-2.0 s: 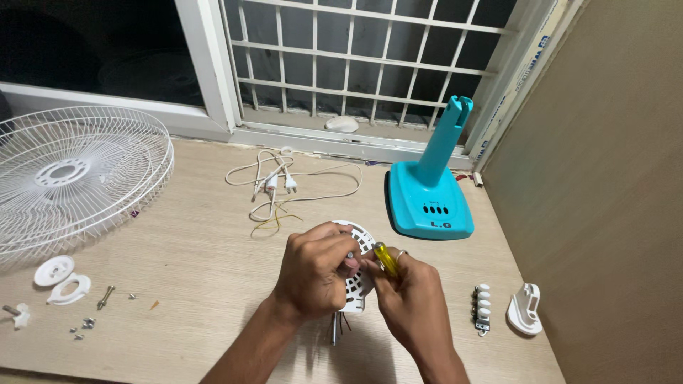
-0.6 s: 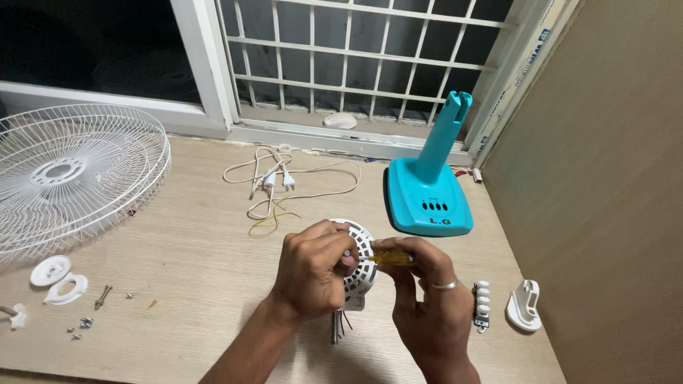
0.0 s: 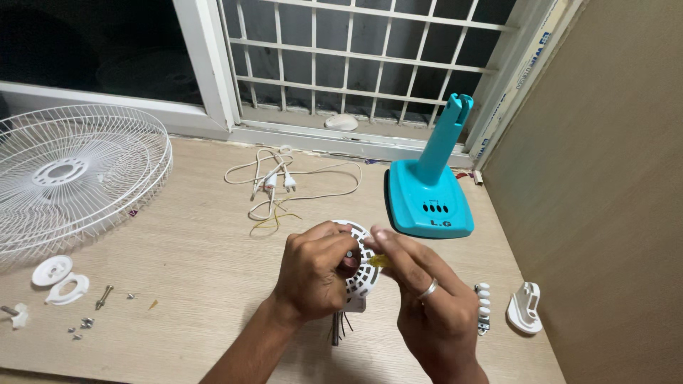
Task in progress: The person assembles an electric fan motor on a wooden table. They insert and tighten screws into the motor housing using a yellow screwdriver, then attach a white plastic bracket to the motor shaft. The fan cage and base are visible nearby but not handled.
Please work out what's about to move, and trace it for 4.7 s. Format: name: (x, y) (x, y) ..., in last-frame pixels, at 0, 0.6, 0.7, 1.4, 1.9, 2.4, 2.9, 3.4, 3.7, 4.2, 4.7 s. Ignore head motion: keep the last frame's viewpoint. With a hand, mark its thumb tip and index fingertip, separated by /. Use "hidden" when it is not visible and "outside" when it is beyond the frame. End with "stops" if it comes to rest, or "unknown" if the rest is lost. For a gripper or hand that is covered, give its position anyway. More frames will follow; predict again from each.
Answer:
yellow screwdriver: (377, 261) (373, 261) (374, 261) (380, 259) (383, 258) (383, 263) (392, 260) (384, 265) (386, 264) (387, 271) (395, 270)
left hand: (337, 260)/(351, 260) (346, 258)/(351, 266) (348, 265)/(346, 268) (351, 260)/(353, 267) (347, 264)/(354, 267) (347, 268)/(352, 270) (341, 271)/(352, 275) (338, 270)/(351, 267) (343, 270)/(350, 273) (344, 269)/(355, 271) (343, 262)/(346, 269)
right hand: (386, 263)/(379, 233) (382, 263)/(372, 244) (366, 258)/(375, 231) (376, 266)/(379, 235) (373, 259)/(382, 224) (387, 266)/(382, 240) (380, 265)/(392, 229) (389, 268)/(391, 249) (376, 267)/(389, 238) (389, 277)/(393, 254) (381, 275)/(405, 247)

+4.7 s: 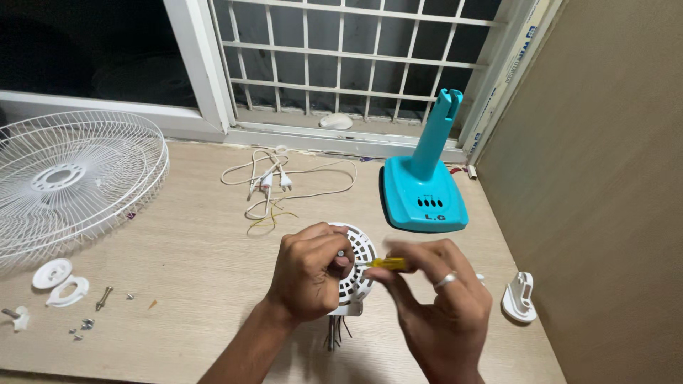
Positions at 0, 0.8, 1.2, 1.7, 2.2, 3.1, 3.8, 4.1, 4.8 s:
white fan motor housing: (341, 274) (336, 260) (336, 261) (331, 256) (325, 256) (352, 300) (347, 283) (342, 285) (344, 296)
yellow screwdriver: (384, 263) (415, 272) (431, 289) (449, 315) (419, 258) (409, 322) (402, 333) (399, 330) outside
left hand: (335, 258)/(338, 265) (332, 226)/(339, 237) (331, 227)/(350, 217) (300, 242)/(298, 202) (284, 270)/(303, 299) (350, 294)/(357, 296) (356, 344)/(371, 337) (356, 346)/(346, 314) (343, 340)/(319, 270)
right hand: (371, 270)/(393, 241) (425, 252)/(436, 234) (428, 263)/(429, 246) (461, 273)/(412, 260) (401, 235)/(384, 225) (372, 317)/(389, 278) (369, 328)/(382, 308) (376, 322)/(381, 308) (359, 364)/(369, 359)

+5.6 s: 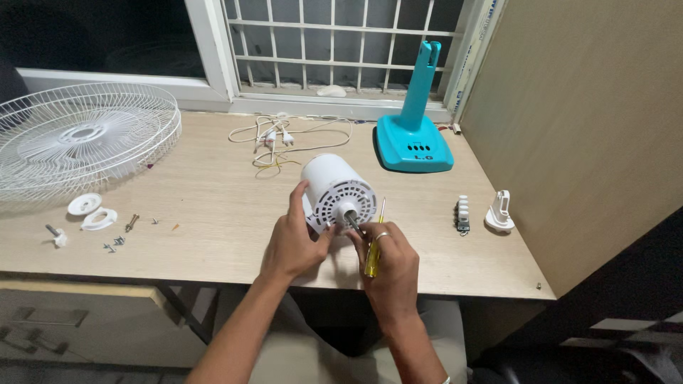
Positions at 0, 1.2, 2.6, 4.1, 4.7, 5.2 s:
white fan motor housing: (338, 195) (305, 185) stops
yellow screwdriver: (375, 249) (365, 222) (351, 188) (397, 207) (347, 193) (341, 196)
left hand: (334, 228)/(305, 180) (309, 198)/(301, 191) (307, 200)/(298, 187) (307, 201)/(292, 185) stops
right hand: (349, 235)/(361, 227) (354, 223)/(361, 212) (330, 215)/(336, 168) (377, 206)/(378, 199) (346, 199)/(349, 179) (341, 199)/(340, 182)

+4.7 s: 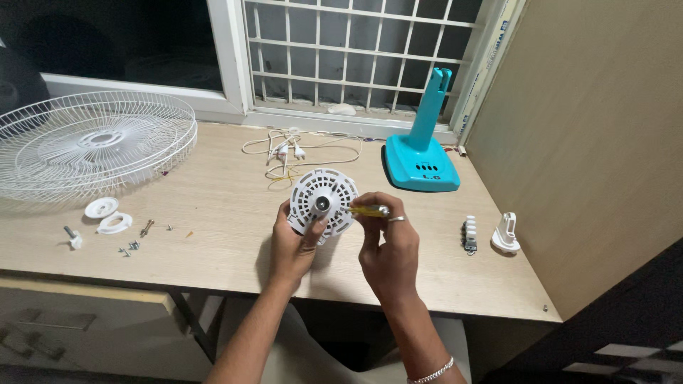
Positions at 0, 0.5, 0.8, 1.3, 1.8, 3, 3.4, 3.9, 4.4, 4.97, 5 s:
yellow screwdriver: (365, 210) (359, 212) (373, 208) (353, 225) (347, 230) (380, 219) (374, 224) (370, 227) stops
right hand: (363, 216)/(368, 197) (358, 215)/(359, 200) (365, 213)/(373, 194) (346, 229)/(348, 214) (339, 234)/(350, 217) (363, 206)/(367, 210) (355, 210)/(357, 205) (352, 216)/(354, 213) (351, 221)/(354, 205) (355, 221)/(356, 216) (355, 221)/(355, 217)

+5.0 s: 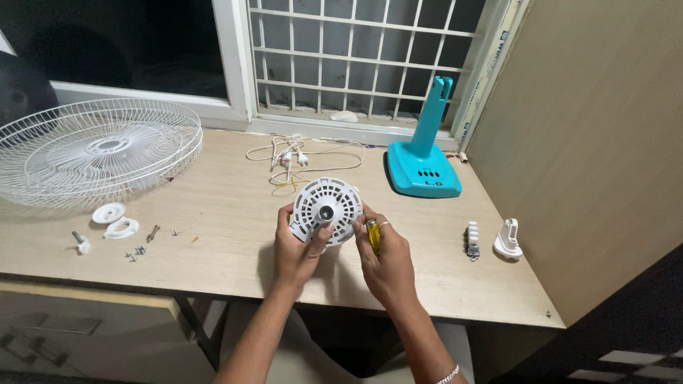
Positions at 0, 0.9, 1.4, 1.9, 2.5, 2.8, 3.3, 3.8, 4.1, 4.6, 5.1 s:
yellow screwdriver: (374, 235) (363, 237) (365, 236) (366, 237) (361, 243) (369, 238) (379, 231) (385, 235) (393, 252) (366, 246) (363, 241)
left hand: (327, 226)/(306, 207) (339, 226)/(308, 203) (340, 230)/(306, 204) (342, 233)/(308, 203) (338, 227)/(306, 205) stops
right hand: (357, 227)/(357, 223) (352, 235)/(355, 227) (350, 231)/(355, 222) (352, 233)/(359, 224) (354, 242)/(355, 227) (356, 231)/(364, 215) (349, 227)/(371, 210) (357, 229)/(376, 212) (389, 244)/(391, 234) (367, 255)/(374, 244) (364, 249)/(370, 238)

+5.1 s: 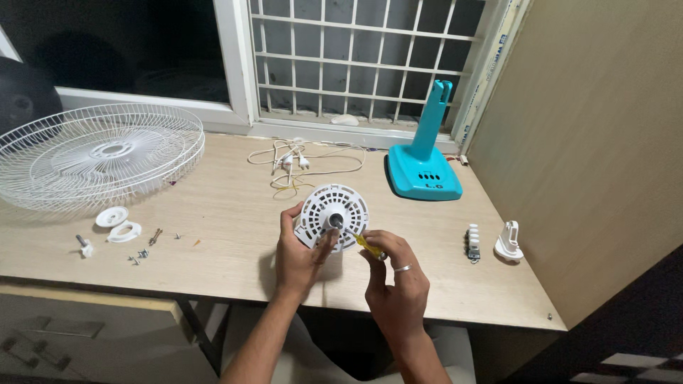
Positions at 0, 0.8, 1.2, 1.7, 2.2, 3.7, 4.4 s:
yellow screwdriver: (364, 243) (359, 231) (362, 231) (365, 231) (364, 236) (365, 242) (388, 241)
right hand: (365, 251)/(371, 240) (359, 241)/(368, 214) (361, 240)/(367, 214) (365, 235)/(371, 210) (367, 244)/(373, 221) (369, 249)/(376, 223) (380, 244)/(395, 235)

